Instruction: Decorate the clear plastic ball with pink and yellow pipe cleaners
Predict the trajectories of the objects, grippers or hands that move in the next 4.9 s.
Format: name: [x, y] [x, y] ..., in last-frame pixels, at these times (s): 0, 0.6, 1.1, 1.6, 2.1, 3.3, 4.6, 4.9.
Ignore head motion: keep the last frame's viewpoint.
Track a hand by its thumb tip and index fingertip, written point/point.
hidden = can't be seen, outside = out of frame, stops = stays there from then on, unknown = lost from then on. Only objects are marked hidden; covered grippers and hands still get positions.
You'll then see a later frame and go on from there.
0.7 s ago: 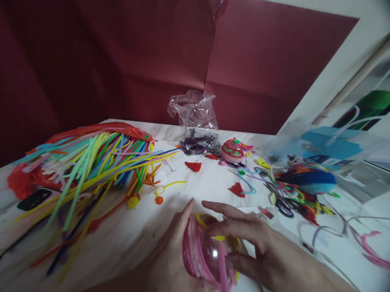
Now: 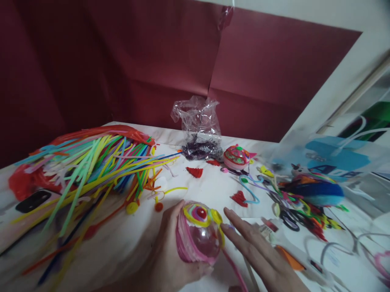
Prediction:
clear plastic ball wrapped with pink and yellow pipe cleaners: [205, 249] [200, 238] [206, 237] [206, 238] [205, 240] [203, 232] stops
right hand: [236, 275]/[221, 228] [229, 262]/[217, 219] [225, 257]/[217, 216] [219, 255]/[210, 218] [219, 259]/[211, 221] [224, 259]/[212, 217] unknown

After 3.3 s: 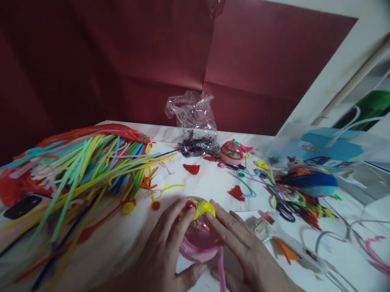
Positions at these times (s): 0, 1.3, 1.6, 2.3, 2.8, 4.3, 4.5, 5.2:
clear plastic ball wrapped with pink and yellow pipe cleaners: [199, 230] [202, 229] [201, 229] [208, 227] [203, 227] [206, 224] [204, 223] [210, 230]
short pale yellow pipe cleaner: hidden hidden [274, 194] [255, 205] [247, 210] [206, 220] [205, 219] [206, 225]
left hand: [199, 254]/[194, 209] [190, 248]/[187, 202] [191, 249]/[187, 202] [189, 244]/[197, 207] [194, 241]/[199, 212] [194, 217]/[200, 227] [192, 215]/[198, 224] [196, 225]/[196, 239]

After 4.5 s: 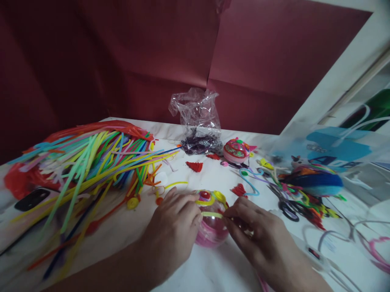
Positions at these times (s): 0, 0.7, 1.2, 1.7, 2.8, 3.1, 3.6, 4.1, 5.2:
clear plastic ball wrapped with pink and yellow pipe cleaners: [209, 219] [215, 225] [215, 230] [212, 225] [212, 224] [212, 222] stops
short pale yellow pipe cleaner: [211, 214] [212, 221] [210, 226] [224, 213] [242, 193] [237, 196] stops
left hand: [198, 211]/[202, 220] [201, 220]/[201, 234] [222, 254]/[220, 202] [208, 237]/[210, 207] [199, 223]/[212, 200] [196, 219]/[209, 199] [197, 215]/[203, 202] [211, 234]/[208, 212] [197, 205]/[200, 214]
right hand: [229, 216]/[226, 226] [231, 225]/[224, 230] [231, 227]/[226, 231] [237, 217]/[234, 223] [253, 199]/[251, 202] [252, 199]/[250, 199] [229, 231]/[241, 241] [226, 227]/[230, 241] [225, 225]/[226, 240]

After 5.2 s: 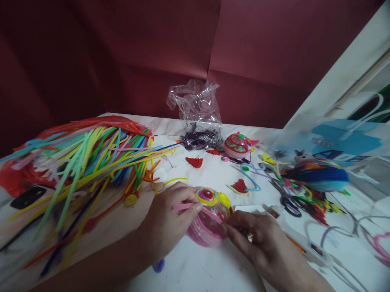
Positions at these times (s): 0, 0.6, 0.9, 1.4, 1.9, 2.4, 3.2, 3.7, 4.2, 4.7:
clear plastic ball wrapped with pink and yellow pipe cleaners: [208, 217] [207, 214] [207, 213] [206, 215] [212, 222] [210, 219] [208, 219] [202, 219] [202, 219] [196, 216]
left hand: [196, 202]/[198, 212] [186, 200]/[190, 207] [186, 198]/[190, 206] [186, 200]/[191, 207] [194, 208]/[198, 216] [212, 240]/[214, 198] [202, 203]/[197, 207] [199, 195]/[193, 200] [204, 200]/[199, 195] [198, 192]/[192, 191]
right hand: [225, 223]/[226, 238] [240, 205]/[241, 219] [229, 216]/[226, 197] [222, 215]/[221, 205] [212, 218]/[212, 192] [217, 210]/[213, 190] [210, 214]/[212, 194] [211, 220]/[210, 200] [214, 222]/[208, 199] [211, 227]/[205, 196]

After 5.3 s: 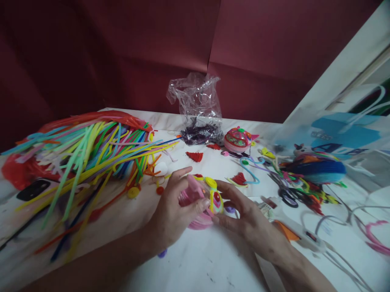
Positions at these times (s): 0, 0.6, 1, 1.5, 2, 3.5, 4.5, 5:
left hand: [207, 199]/[204, 191] [205, 205]/[208, 210] [203, 200]/[205, 203] [203, 200]/[207, 201] [202, 197]/[205, 201] [203, 206]/[206, 194] [198, 194]/[202, 192] [203, 196]/[207, 192]
right hand: [212, 215]/[209, 183] [212, 204]/[205, 183] [213, 218]/[205, 185] [210, 215]/[205, 186] [208, 217]/[207, 187] [209, 219]/[207, 184] unknown

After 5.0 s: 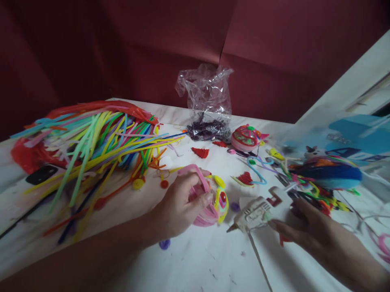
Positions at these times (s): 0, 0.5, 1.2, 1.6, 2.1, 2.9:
clear plastic ball wrapped with pink and yellow pipe cleaners: [207, 200] [205, 198] [199, 188] stops
left hand: [211, 192]/[215, 188] [214, 196]/[213, 188] [200, 177]/[192, 171] stops

